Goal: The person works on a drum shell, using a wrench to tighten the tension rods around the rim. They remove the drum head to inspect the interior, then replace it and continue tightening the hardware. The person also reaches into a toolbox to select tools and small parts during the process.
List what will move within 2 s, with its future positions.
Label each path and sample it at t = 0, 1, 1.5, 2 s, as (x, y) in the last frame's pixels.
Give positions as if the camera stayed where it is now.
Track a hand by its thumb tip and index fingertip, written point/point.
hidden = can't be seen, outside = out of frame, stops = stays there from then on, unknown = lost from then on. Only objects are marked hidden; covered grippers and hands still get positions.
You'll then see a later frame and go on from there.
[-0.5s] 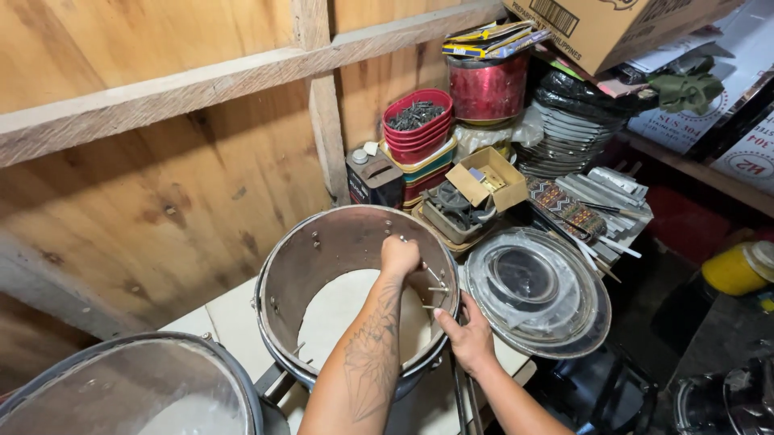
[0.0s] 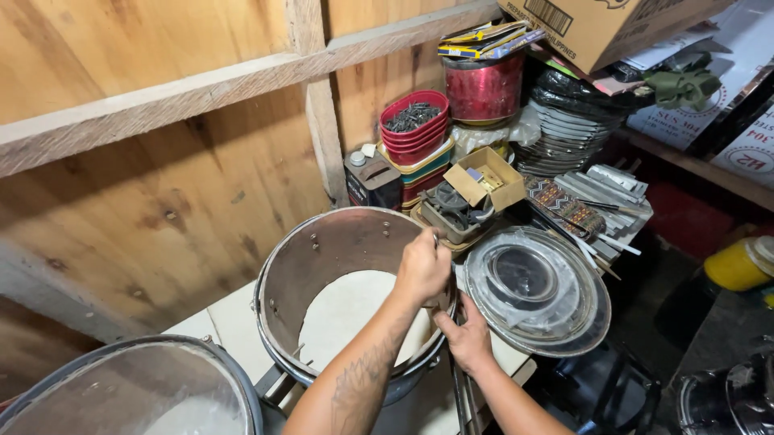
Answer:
small metal wrench: (435, 239) hidden hidden (400, 249)
left hand: (439, 248)/(445, 235) (458, 313)/(450, 307) (455, 331)/(446, 318) (405, 257)/(404, 263)
right hand: (438, 312)/(453, 287) (454, 311)/(456, 288) (448, 322)/(455, 289) (471, 305)/(455, 301)

